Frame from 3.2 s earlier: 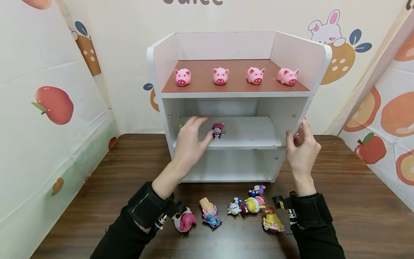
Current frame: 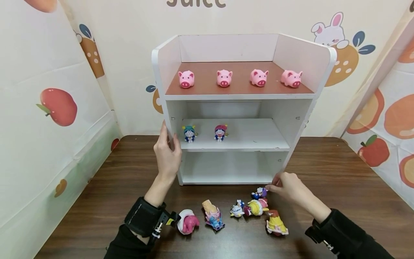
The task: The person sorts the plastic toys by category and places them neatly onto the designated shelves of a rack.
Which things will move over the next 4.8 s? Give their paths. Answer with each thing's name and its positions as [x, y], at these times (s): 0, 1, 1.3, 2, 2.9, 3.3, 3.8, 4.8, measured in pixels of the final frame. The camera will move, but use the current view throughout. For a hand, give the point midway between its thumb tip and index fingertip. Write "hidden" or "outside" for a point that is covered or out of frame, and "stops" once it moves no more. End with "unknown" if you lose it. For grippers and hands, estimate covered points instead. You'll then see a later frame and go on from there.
small figurine with purple hat: [260, 193] [260, 194] [260, 195] [258, 188] [256, 153] [253, 138] [250, 132] [250, 132]
right hand: [271, 190] [262, 194] [261, 194] [258, 187] [255, 154] [252, 138] [250, 132] [251, 130]

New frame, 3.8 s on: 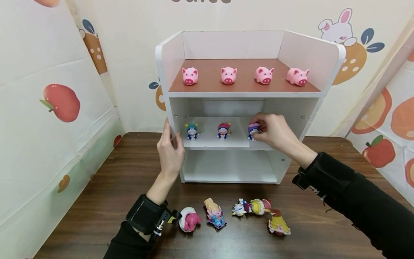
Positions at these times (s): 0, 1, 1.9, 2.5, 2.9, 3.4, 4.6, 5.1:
right hand: [253, 131] [255, 129] [262, 153] [243, 192] [236, 205] [236, 215] [236, 214] [235, 209]

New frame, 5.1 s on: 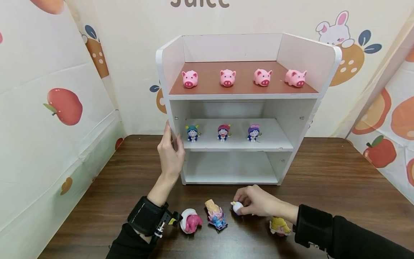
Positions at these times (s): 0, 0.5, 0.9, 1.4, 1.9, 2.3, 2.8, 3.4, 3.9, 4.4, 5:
small figurine with white horned hat: [237, 208] [238, 209] [238, 210] [239, 210] [239, 210] [239, 209] [238, 212] [243, 208] [255, 198] [271, 183] [284, 150]
right hand: [236, 210] [235, 211] [237, 214] [238, 213] [239, 212] [236, 212] [237, 215] [242, 210] [254, 200] [270, 185] [283, 151]

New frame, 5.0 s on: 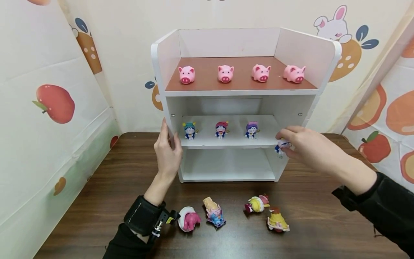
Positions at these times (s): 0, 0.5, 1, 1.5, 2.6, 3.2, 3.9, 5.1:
small figurine with white horned hat: [283, 147] [281, 132] stops
right hand: [281, 148] [280, 131] [280, 127] [279, 126] [278, 174] [272, 212] [275, 226] [278, 216]

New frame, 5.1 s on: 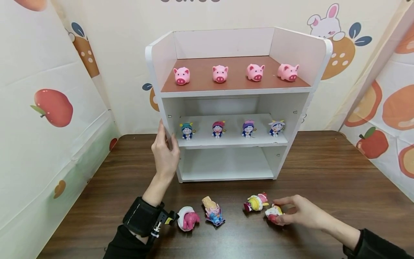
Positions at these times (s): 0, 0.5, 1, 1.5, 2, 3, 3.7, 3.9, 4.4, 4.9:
doll figurine in wide yellow dress: [274, 213] [277, 204] [278, 201] [277, 201] [277, 199] [273, 188] [264, 169] [263, 167] stops
right hand: [276, 213] [280, 202] [282, 196] [280, 194] [274, 201] [274, 190] [266, 172] [264, 168] [263, 165] [262, 164]

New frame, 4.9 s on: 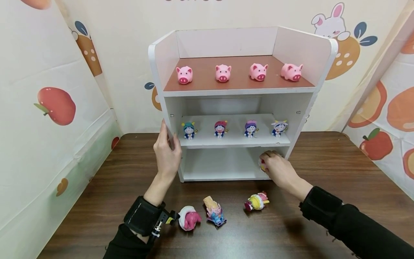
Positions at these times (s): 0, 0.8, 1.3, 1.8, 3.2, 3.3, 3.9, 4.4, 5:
red-haired doll figurine in yellow and pink dress: [257, 202] [257, 202] [257, 202] [257, 202] [249, 204] [249, 205] [249, 205] [251, 201] [255, 198]
right hand: [265, 165] [263, 183] [262, 191] [262, 196] [248, 203] [246, 204] [246, 204] [247, 199] [254, 193]

